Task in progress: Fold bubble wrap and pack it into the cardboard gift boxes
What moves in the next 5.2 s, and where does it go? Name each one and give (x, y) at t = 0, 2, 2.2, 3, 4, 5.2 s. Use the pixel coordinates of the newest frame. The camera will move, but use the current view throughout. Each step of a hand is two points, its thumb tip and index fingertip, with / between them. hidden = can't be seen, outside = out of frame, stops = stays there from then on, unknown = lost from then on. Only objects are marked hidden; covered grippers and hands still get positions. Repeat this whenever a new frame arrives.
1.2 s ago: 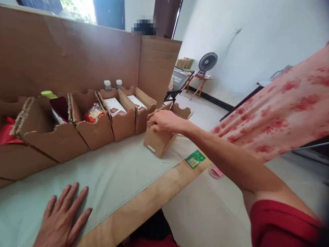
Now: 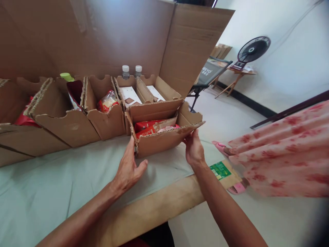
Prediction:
bubble wrap sheet: hidden outside outside (109, 197) (101, 190) (99, 186)
left hand: (145, 160)/(137, 137) outside outside (82, 222)/(88, 201) (90, 213)/(93, 195) (87, 203)/(91, 195)
right hand: (196, 128)/(183, 127) (158, 154)/(160, 155) (139, 172)/(141, 167) (133, 200)/(125, 180) (113, 214)/(108, 206) (110, 192)/(109, 186)

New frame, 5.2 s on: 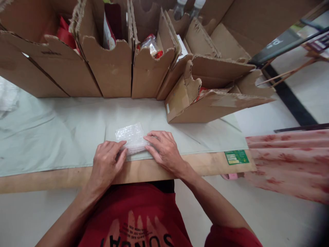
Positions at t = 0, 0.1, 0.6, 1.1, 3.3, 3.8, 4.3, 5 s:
cardboard box with red snack packets: (213, 95) (213, 95) (213, 95) (213, 95) (174, 105) (170, 110) (257, 123) (256, 81)
bubble wrap sheet: (132, 139) (132, 139) (124, 153) (188, 145) (257, 71) stops
left hand: (125, 148)/(127, 144) (124, 143)/(124, 138) (125, 159)/(120, 149) (170, 140)/(168, 117) unknown
right hand: (146, 146)/(143, 141) (143, 148)/(140, 143) (137, 157)/(135, 156) (213, 146)/(199, 145) (207, 130)/(202, 123) (206, 118)/(200, 111) (304, 141)/(265, 126) (245, 104)/(246, 95)

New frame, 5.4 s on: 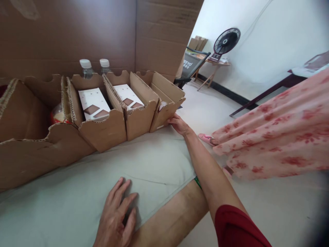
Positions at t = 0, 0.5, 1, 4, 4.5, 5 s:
cardboard box with red snack packets: (164, 100) (157, 94) stops
cardboard box with white carton: (134, 105) (134, 105) (143, 140) (94, 147) stops
left hand: (128, 205)/(136, 196) (126, 206)/(135, 198) (116, 204)/(119, 185) unknown
right hand: (166, 120)/(161, 112) (143, 124)/(136, 109) (170, 164)/(163, 161) unknown

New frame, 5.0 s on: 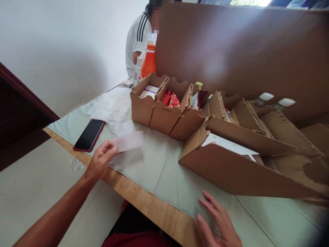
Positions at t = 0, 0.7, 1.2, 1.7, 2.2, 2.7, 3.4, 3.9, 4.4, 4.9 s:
short bubble wrap strip: (129, 142) (147, 165) (150, 167) (149, 168) (148, 169) (147, 166) (134, 145) (122, 119) hidden hidden
long bubble wrap strip: hidden hidden (117, 105) (125, 107) (115, 106) (105, 105) (91, 159) (96, 170) (123, 221) outside
left hand: (118, 146)/(114, 149) (135, 172)/(139, 173) (113, 111)/(112, 107) (125, 113)/(127, 113) (126, 112)/(127, 106) (97, 106)/(93, 108) (55, 162)/(48, 175) (75, 194)/(70, 206) unknown

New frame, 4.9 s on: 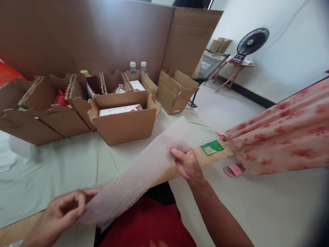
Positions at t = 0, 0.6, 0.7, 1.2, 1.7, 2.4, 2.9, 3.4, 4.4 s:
cardboard box with white carton: (125, 120) (122, 119) (132, 121) (171, 110) stops
long bubble wrap strip: (139, 175) (152, 158) (152, 158) (152, 158) (127, 174) (116, 164) (119, 155) (123, 151) (122, 150)
left hand: (97, 191)/(86, 205) (118, 141)/(110, 132) (129, 145)/(121, 134) (140, 143)/(135, 134) (109, 179)/(104, 169) (108, 211)/(113, 204) (120, 188)/(123, 179) (116, 177)/(119, 170) (117, 167)/(119, 160)
right hand: (167, 147)/(166, 147) (151, 132)/(152, 120) (161, 130)/(161, 120) (188, 131)/(190, 123) (144, 138)/(139, 140) (139, 195)/(126, 190) (134, 172)/(133, 155) (132, 170)/(128, 169) (132, 162)/(128, 158)

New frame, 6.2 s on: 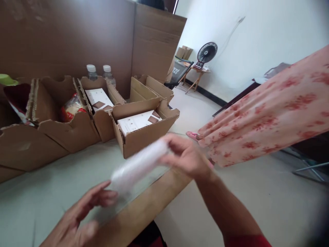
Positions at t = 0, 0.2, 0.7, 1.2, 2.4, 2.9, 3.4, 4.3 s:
cardboard box with white carton: (144, 127) (144, 127) (144, 127) (144, 127) (112, 158) (118, 162) (160, 140) (140, 107)
long bubble wrap strip: (139, 165) (166, 99) (166, 108) (159, 112) (142, 150) (142, 150) (142, 150) hidden
left hand: (100, 212)/(108, 187) (104, 180)/(105, 174) (106, 180)/(108, 178) (107, 181)/(109, 179) (84, 209)/(71, 184) unknown
right hand: (153, 158)/(154, 149) (174, 101)/(176, 101) (172, 107)/(173, 105) (162, 113)/(164, 116) (132, 167)/(140, 156) (144, 167)/(150, 160) (174, 171)/(187, 142) (148, 127)/(157, 117)

